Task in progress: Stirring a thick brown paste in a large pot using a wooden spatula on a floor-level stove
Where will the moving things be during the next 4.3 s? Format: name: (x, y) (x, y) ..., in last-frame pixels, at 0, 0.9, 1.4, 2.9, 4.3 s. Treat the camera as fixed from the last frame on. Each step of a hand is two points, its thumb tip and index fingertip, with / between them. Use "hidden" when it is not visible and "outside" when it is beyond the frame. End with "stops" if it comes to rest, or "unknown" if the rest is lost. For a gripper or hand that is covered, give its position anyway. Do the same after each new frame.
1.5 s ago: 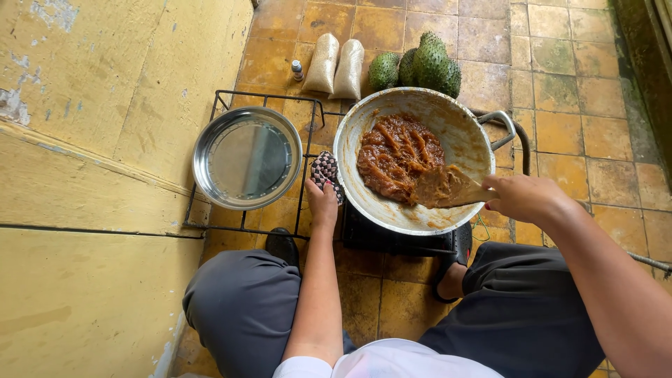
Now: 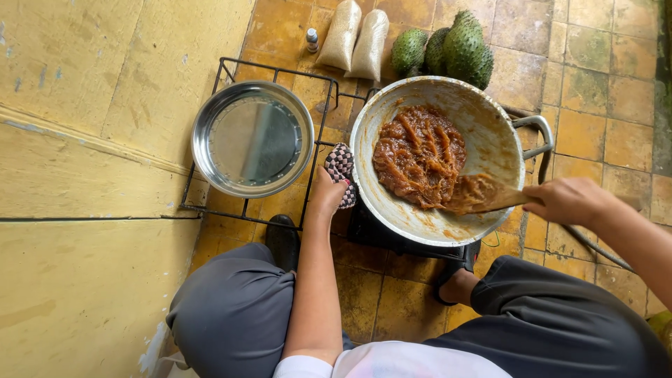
wooden spatula: (494, 196) (446, 170) (492, 204) (412, 176) (478, 178)
left hand: (344, 180)/(323, 166) (347, 178)/(330, 166) (346, 177)/(335, 167) (349, 178)/(334, 165) (343, 179)/(337, 170)
right hand: (523, 207)/(520, 198) (451, 170)/(434, 175) (499, 208)/(475, 213) (413, 172)/(408, 184) (527, 206)/(536, 211)

